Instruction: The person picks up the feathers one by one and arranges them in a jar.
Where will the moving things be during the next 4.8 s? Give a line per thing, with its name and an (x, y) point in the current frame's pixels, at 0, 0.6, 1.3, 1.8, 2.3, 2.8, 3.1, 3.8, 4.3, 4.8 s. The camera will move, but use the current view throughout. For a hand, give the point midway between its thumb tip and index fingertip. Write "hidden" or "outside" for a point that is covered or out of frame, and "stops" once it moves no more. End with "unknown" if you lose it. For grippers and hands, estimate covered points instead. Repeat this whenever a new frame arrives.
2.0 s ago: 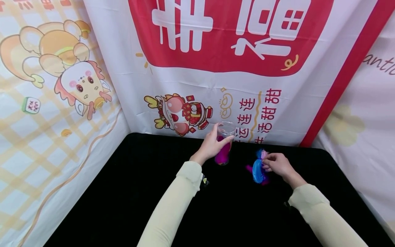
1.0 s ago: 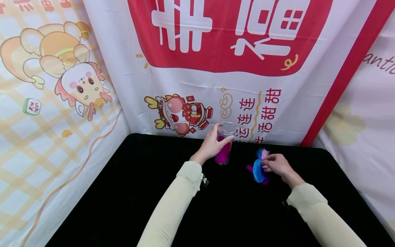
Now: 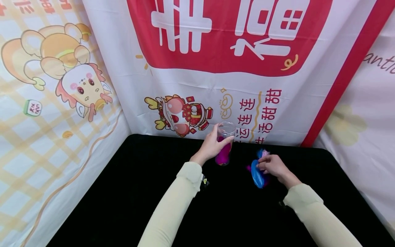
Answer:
blue feather: (256, 174) (257, 175) (256, 174) (257, 170) (252, 164) (250, 157) (249, 154) (250, 146) (251, 139) (249, 134)
right hand: (254, 164) (254, 163) (252, 163) (253, 160) (254, 154) (254, 148) (254, 145) (254, 136) (254, 130) (253, 124)

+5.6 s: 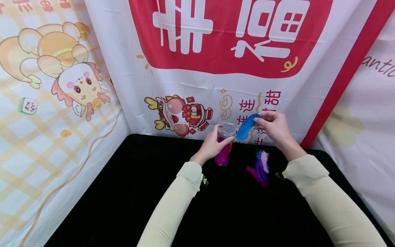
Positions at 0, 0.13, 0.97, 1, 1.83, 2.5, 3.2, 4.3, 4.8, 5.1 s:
blue feather: (246, 127) (246, 125) (244, 117) (244, 117) (237, 120) (234, 123) (230, 127) (226, 130) (219, 157) (219, 157)
right hand: (252, 117) (252, 116) (251, 108) (251, 108) (243, 113) (240, 116) (234, 120) (227, 122) stops

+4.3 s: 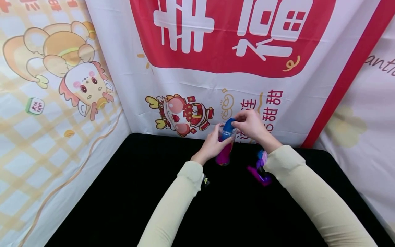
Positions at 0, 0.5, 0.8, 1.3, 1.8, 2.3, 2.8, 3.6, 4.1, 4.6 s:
blue feather: (228, 130) (221, 157) stops
right hand: (229, 122) (228, 123) (229, 124) (233, 125) (239, 130) (245, 134) (249, 138) (255, 148) (257, 153) (258, 156)

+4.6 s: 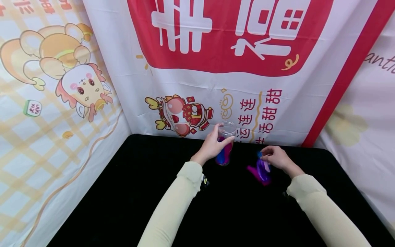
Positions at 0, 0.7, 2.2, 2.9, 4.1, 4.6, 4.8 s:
purple feather: (261, 170) (261, 170) (259, 173) (258, 171) (255, 164) (254, 161) (253, 159)
right hand: (257, 155) (257, 158) (256, 161) (257, 159) (256, 151) (256, 148) (256, 146)

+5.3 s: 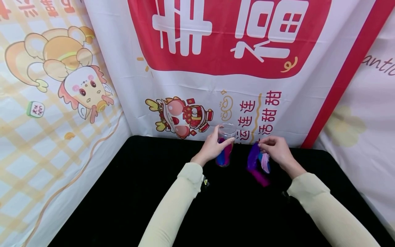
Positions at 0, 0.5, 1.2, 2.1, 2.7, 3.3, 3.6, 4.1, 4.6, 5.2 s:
purple feather: (252, 156) (253, 153) (252, 148) (249, 135) (247, 125) (245, 116) (242, 114) (238, 114) (235, 119) (233, 124)
right hand: (255, 144) (255, 141) (255, 134) (254, 122) (254, 114) (253, 105) (250, 104) (245, 103) (241, 107) (239, 115)

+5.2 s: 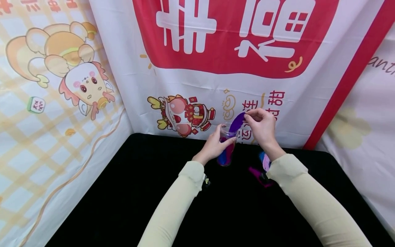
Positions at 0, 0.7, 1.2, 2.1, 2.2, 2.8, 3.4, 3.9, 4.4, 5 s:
purple feather: (236, 124) (232, 129) (231, 132) (224, 153) stops
right hand: (242, 115) (237, 118) (233, 122) (231, 124) (231, 124) (237, 127) (244, 130) (247, 137) (249, 147) (250, 156)

